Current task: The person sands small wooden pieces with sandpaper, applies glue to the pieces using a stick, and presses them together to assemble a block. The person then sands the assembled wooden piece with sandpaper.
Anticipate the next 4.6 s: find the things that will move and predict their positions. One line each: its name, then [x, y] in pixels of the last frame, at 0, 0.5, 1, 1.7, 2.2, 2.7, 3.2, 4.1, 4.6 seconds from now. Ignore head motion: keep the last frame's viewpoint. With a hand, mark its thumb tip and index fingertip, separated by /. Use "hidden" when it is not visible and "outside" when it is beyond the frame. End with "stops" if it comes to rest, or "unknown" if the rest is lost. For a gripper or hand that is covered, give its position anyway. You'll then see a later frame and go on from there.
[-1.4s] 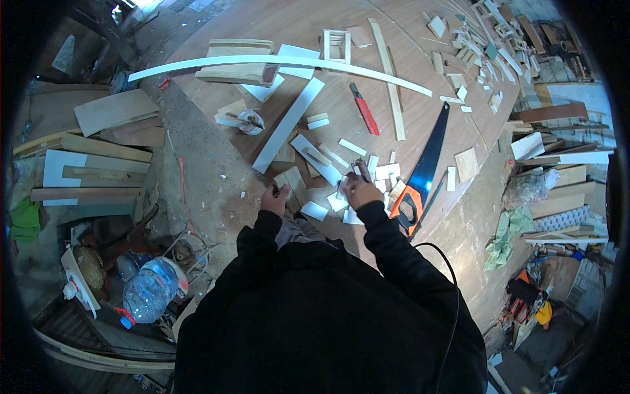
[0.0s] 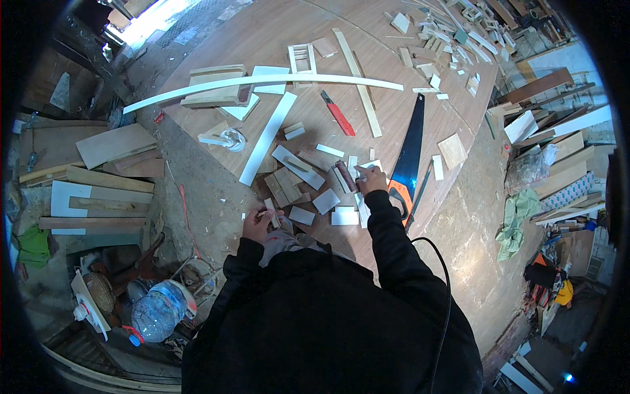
small narrow wooden block: [272, 213] [272, 215] [279, 213] [273, 208] [273, 196] [264, 180] [280, 148] [270, 143] [241, 147]
thin wooden strip: [298, 164] [298, 164] [298, 164] [298, 164] [298, 164] [284, 162] [288, 151] [306, 145] [312, 162]
left hand: [269, 211]/[270, 209] [269, 211]/[271, 210] [277, 210]/[278, 207] [268, 207]/[268, 204] [268, 196]/[268, 196] [258, 178]/[257, 178] [279, 149]/[275, 142] [268, 143]/[269, 141] [238, 145]/[247, 144]
right hand: [360, 178]/[357, 167] [362, 177]/[367, 175] [388, 174]/[390, 172] [344, 183]/[347, 173] [313, 188]/[315, 171] [286, 171]/[289, 163] [286, 158]/[290, 149] [303, 152]/[307, 146] [324, 166]/[332, 158]

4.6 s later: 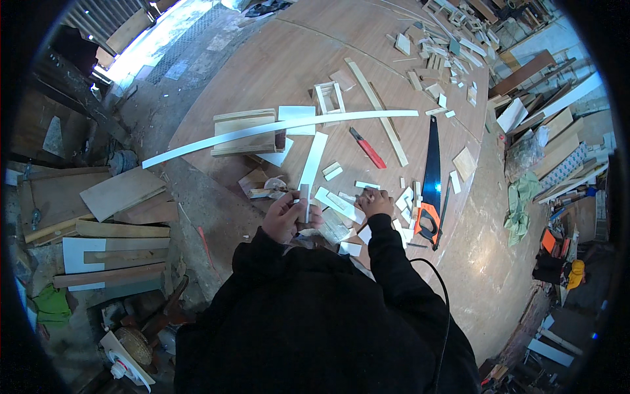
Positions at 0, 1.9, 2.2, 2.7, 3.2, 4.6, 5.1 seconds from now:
small narrow wooden block: [304, 203] [374, 291] [372, 281] [371, 280] [388, 279] [381, 269] [381, 271]
left hand: [303, 202]/[308, 199] [366, 289]/[374, 276] [370, 280]/[369, 266] [376, 285]/[368, 268] [387, 289]/[384, 274] [384, 279]/[376, 259] [383, 281]/[378, 261]
right hand: [361, 200]/[367, 191] [409, 280]/[410, 256] [414, 264]/[404, 241] [416, 274]/[411, 250] [412, 279]/[416, 253] [406, 276]/[414, 248] [407, 280]/[413, 253]

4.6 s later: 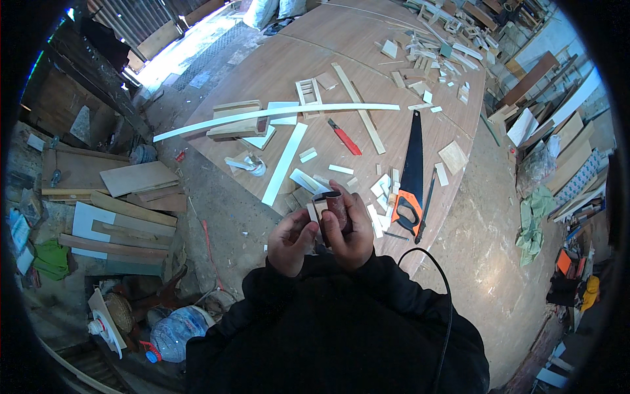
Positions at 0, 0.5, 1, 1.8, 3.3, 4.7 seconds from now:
small narrow wooden block: [314, 216] [309, 212] [307, 211] [297, 208] [216, 178] hidden
sandpaper-wrapped block: [331, 212] [328, 210] [328, 222] [370, 179] [350, 190] [350, 190]
wooden glue stick: [238, 164] [238, 164] [238, 164] [238, 164] [245, 153] [244, 160]
left hand: [314, 224]/[312, 208] [308, 221]/[310, 205] [304, 217]/[316, 208] [284, 207]/[304, 200] [215, 175]/[223, 172] unknown
right hand: [329, 215]/[336, 183] [326, 215]/[330, 184] [329, 224]/[331, 191] [367, 174]/[379, 150] [263, 168]/[265, 164] [258, 170]/[259, 166]

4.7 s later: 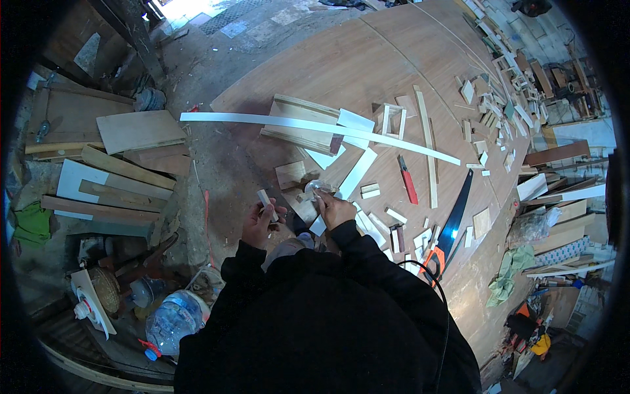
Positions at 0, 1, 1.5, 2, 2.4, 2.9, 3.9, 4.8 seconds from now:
small narrow wooden block: hidden [314, 217] [375, 266] [402, 292] [411, 296] [398, 301] [399, 313] [398, 307]
wooden glue stick: [318, 198] [374, 232] [388, 281] [397, 301] [406, 303] [404, 295] [397, 298] [397, 305]
right hand: [318, 199]/[319, 192] [394, 246]/[388, 234] [417, 301]/[418, 292] [425, 319]/[425, 315] [433, 321]/[434, 317] [431, 315]/[424, 306] [429, 313]/[417, 308] [427, 325]/[420, 317]

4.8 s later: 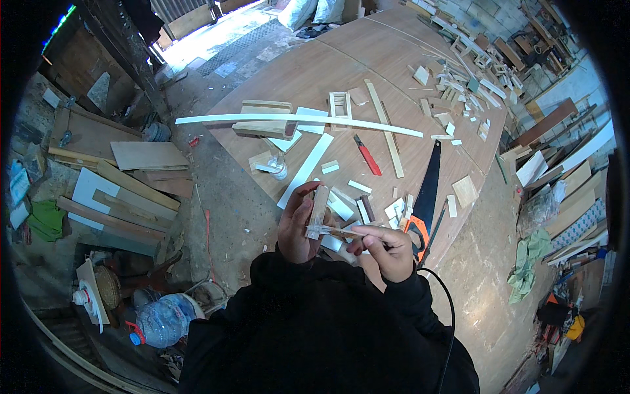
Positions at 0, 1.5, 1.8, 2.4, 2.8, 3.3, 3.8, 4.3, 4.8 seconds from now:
wooden glue stick: [335, 231] [340, 229] [348, 218] [338, 235] [339, 236] [343, 226] [353, 209] [340, 224] [342, 231]
left hand: [304, 199]/[316, 182] [312, 210]/[317, 188] [305, 201]/[320, 184] [313, 202]/[323, 186] [313, 202]/[324, 187] [320, 209]/[325, 187] [317, 204]/[328, 187] [317, 204]/[326, 186] [317, 202]/[332, 186]
right hand: [365, 240]/[352, 229] [369, 232]/[356, 223] [375, 229]/[365, 218] [372, 229]/[358, 225] [372, 228]/[357, 225] [372, 224]/[358, 221] [377, 217]/[364, 211] [368, 236]/[360, 226] [375, 242]/[367, 230]

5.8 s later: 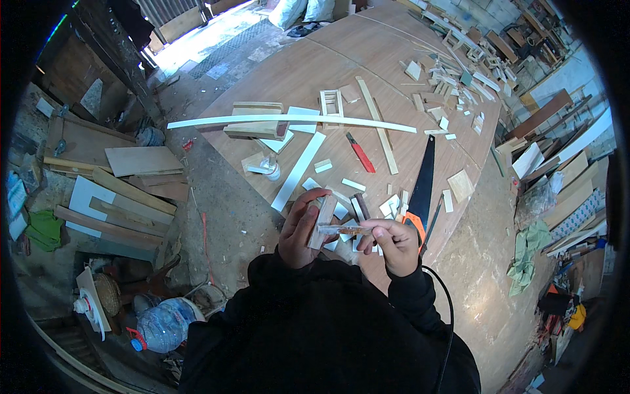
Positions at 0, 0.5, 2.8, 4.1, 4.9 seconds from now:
small narrow wooden block: [322, 222] [322, 221] [250, 204] [224, 173] [252, 139]
wooden glue stick: [344, 230] [341, 231] [297, 174] [275, 169] [261, 150]
left hand: [311, 209]/[324, 187] [306, 205]/[319, 188] [238, 199]/[244, 187] [216, 168]/[221, 160] [244, 130]/[255, 120]
right hand: [378, 229]/[363, 221] [379, 227]/[361, 223] [312, 179]/[311, 175] [278, 175]/[281, 171] [288, 158]/[278, 147]

